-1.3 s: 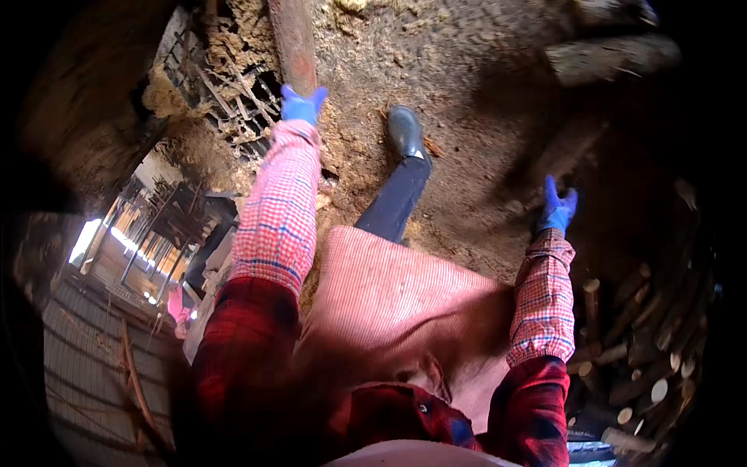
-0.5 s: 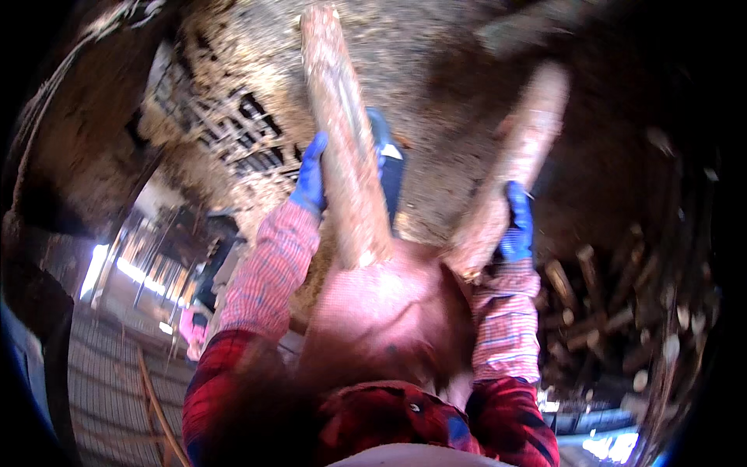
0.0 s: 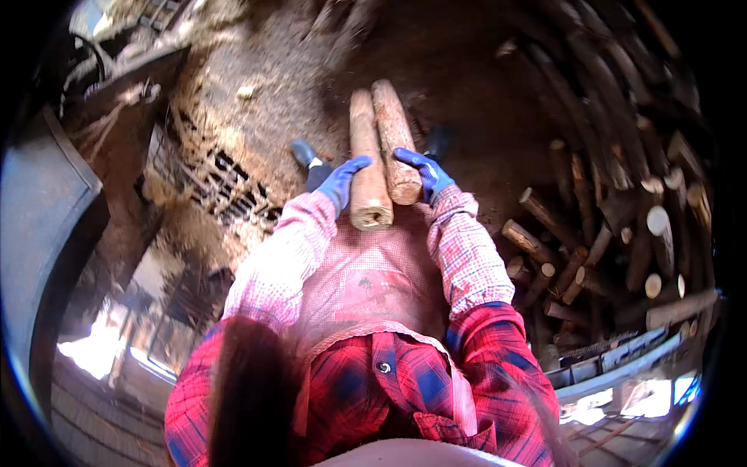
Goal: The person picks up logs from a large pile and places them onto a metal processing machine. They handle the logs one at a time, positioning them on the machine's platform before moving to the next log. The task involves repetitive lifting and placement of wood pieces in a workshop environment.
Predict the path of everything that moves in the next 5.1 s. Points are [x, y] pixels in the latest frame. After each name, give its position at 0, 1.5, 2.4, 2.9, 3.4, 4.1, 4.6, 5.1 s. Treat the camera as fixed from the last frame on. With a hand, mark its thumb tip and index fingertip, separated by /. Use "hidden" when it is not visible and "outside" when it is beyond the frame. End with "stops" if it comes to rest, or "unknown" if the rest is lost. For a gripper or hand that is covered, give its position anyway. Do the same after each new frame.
thick brown log: [368, 163] outside outside outside [584, 428] outside stops
reddish bark log: [394, 138] [541, 404] [507, 436] [507, 436] hidden hidden hidden hidden
rough bark log with twig stub: hidden hidden hidden hidden hidden [357, 2] [357, 2] outside
left hand: [367, 159]/[373, 161] outside/[591, 459] [558, 422]/[568, 413] [589, 420]/[621, 406] [340, 209]/[342, 202] [323, 136]/[307, 125] [325, 72]/[318, 68] [362, 42]/[336, 23]
right hand: [400, 153]/[391, 156] [505, 392]/[521, 403] [541, 423]/[553, 411] [590, 399]/[596, 412] [573, 378]/[582, 389] [519, 268]/[516, 275] [515, 69]/[524, 66] outside

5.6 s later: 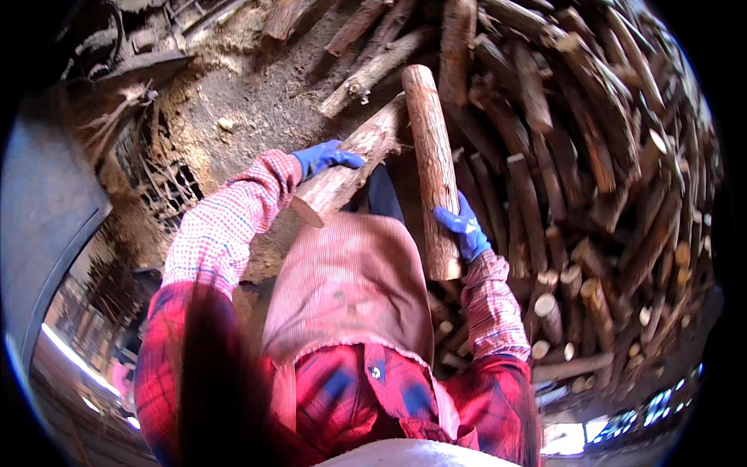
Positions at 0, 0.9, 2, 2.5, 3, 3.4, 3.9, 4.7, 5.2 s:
rough bark log with twig stub: [356, 158] [404, 335] [476, 465] outside outside outside outside outside outside
straight reddish log: [432, 169] outside [429, 444] outside outside outside outside hidden hidden
left hand: [360, 162]/[365, 162] [405, 294]/[406, 286] [492, 452]/[489, 446] outside [395, 462]/[411, 451] outside [352, 230]/[353, 200] [246, 169]/[239, 156] [233, 49]/[229, 53]
right hand: [439, 210]/[444, 186] [441, 458]/[446, 446] [405, 431]/[418, 440] outside [389, 464]/[397, 457] outside [436, 422]/[447, 429] [413, 293]/[414, 291] [433, 144]/[437, 142]

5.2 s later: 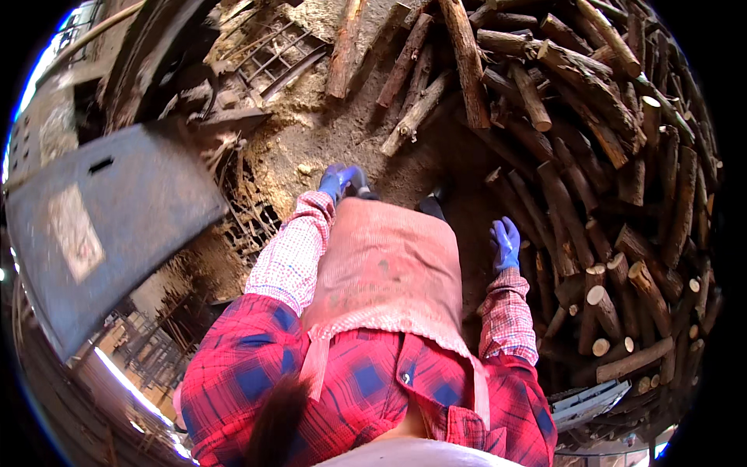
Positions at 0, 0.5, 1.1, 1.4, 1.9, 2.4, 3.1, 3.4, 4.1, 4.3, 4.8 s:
pale knotted log: [417, 113] [417, 113] [411, 132] [453, 197] [542, 410] [525, 440] outside [490, 443] [463, 457] stops
thick orange-barked log: [345, 47] [345, 47] [342, 75] [341, 101] [435, 209] [474, 264] [450, 343] [462, 356] [463, 376] [478, 379] [520, 435]
left hand: [354, 169]/[346, 167] [342, 86]/[322, 75] [339, 91]/[337, 91] [328, 100]/[337, 98] [442, 182]/[447, 185] [473, 256]/[474, 257] [459, 337]/[458, 340] [470, 351]/[466, 354] [465, 377]/[462, 372] [482, 368]/[475, 364] [538, 438]/[536, 436]
right hand: [494, 224]/[497, 219] [393, 147]/[414, 155] [411, 172]/[402, 174] [426, 243]/[421, 239] [527, 392]/[527, 382] [515, 441]/[523, 452] outside/[507, 465] [478, 442]/[489, 447] [487, 364]/[477, 352] [496, 377]/[493, 363] [505, 444]/[524, 436]

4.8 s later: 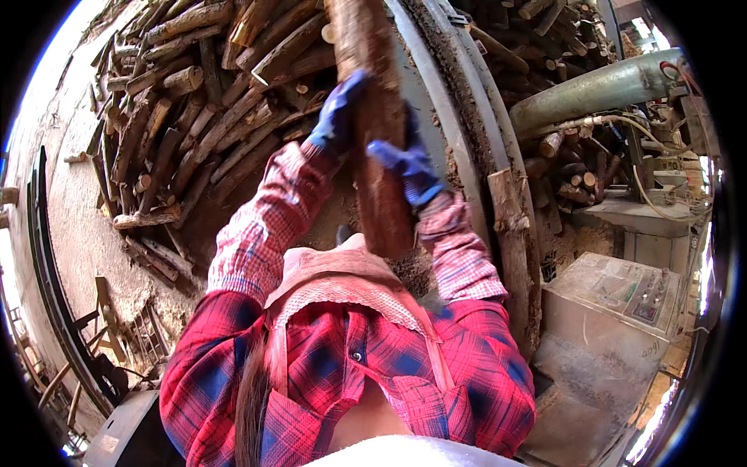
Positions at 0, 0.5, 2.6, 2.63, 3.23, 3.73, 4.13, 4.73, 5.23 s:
thick orange-barked log: [376, 117] [457, 86] hidden hidden hidden hidden [346, 311] stops
gray knotted log: hidden hidden [166, 279] [167, 277] [163, 273] [151, 267] [130, 232] [123, 125] [140, 100]
reddish log with peeled bark: [171, 269] [171, 269] [171, 269] [173, 266] [176, 264] [161, 245] [139, 196] [180, 117] [199, 106]
gray-brown stripped log: hidden hidden [161, 258] [158, 257] [157, 257] [152, 259] [135, 257] [156, 165] [198, 174]
left hand: [358, 78]/[370, 82] [286, 140]/[273, 136] [147, 269]/[152, 264] [148, 267]/[154, 261] [152, 270]/[162, 267] [148, 277]/[159, 268] [135, 238]/[145, 229] [166, 54]/[191, 64] [189, 71]/[201, 83]
right hand: [374, 145]/[399, 103] [466, 121]/[491, 88] [166, 263]/[170, 255] [163, 263]/[167, 255] [159, 266]/[169, 261] [151, 292]/[169, 273] [147, 295]/[157, 272] [170, 156]/[180, 143] [223, 184]/[227, 165]

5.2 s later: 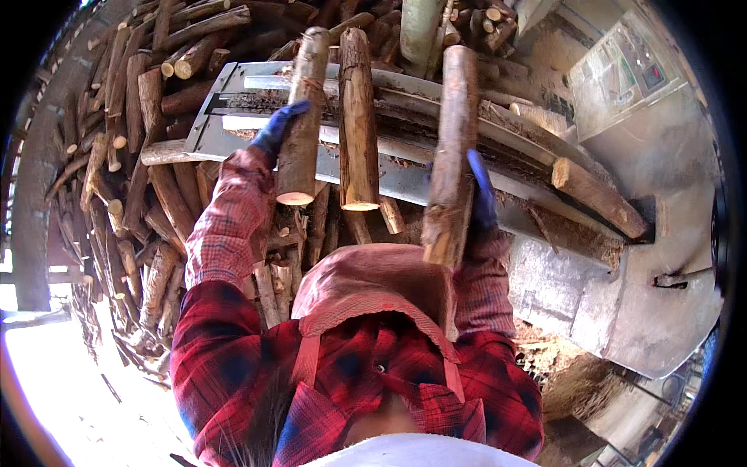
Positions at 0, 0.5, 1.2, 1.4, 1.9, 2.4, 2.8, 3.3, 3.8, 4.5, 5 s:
gray knotted log: [303, 117] [511, 109] [565, 159] [553, 138] [553, 138] [553, 138] [553, 138] [553, 138] hidden hidden hidden
reddish log with peeled bark: [358, 120] [358, 120] [358, 120] [358, 120] [360, 117] [459, 124] [457, 133] [457, 133] [457, 133] hidden hidden
gray-brown stripped log: [452, 158] [521, 212] [655, 237] [552, 183] [538, 181] [597, 214] [493, 171] [331, 112] [329, 104] [329, 117] [329, 117]
left hand: [307, 102]/[318, 117] [462, 111]/[473, 90] [518, 165]/[533, 132] [439, 90]/[427, 51] [381, 103]/[373, 93] [420, 136]/[455, 113] [461, 149]/[469, 111] [309, 90]/[336, 86] [249, 183]/[228, 175] [312, 331]/[320, 334] [201, 181]/[210, 182]
right hand: [477, 156]/[446, 151] [501, 241]/[511, 227] [614, 235]/[662, 255] [530, 215]/[568, 208] [527, 203]/[536, 195] [558, 228]/[595, 232] [471, 205]/[513, 192] [359, 171]/[372, 140] [369, 119]/[364, 82] [250, 197]/[229, 171] [247, 173]/[227, 157]

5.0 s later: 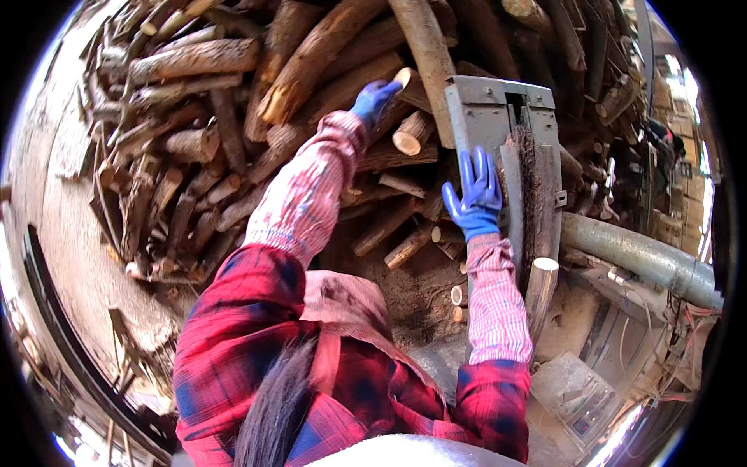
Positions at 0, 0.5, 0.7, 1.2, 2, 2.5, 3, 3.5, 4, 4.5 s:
long tan log: [425, 58] [401, 86] [335, 114] [451, 281] [543, 287] stops
gray-brown bark log: [413, 90] [413, 90] [413, 90] [413, 90] [413, 90] [427, 94] [400, 97] [352, 235] [551, 265] [540, 230]
left hand: [399, 84]/[399, 94] [412, 50]/[400, 46] [343, 101]/[339, 93] [476, 235]/[471, 200] [338, 243]/[327, 237] [412, 100]/[433, 81] [362, 105]/[375, 75] [335, 283]/[344, 277] [445, 306]/[431, 263] [332, 279]/[311, 255]
right hand: [449, 186]/[466, 152] [448, 189]/[467, 155] [444, 187]/[468, 150] [450, 312]/[475, 245] [515, 280]/[553, 263] [453, 174]/[469, 140] [459, 172]/[473, 138] [355, 240]/[341, 229] [559, 275]/[577, 225] [525, 260]/[559, 239]

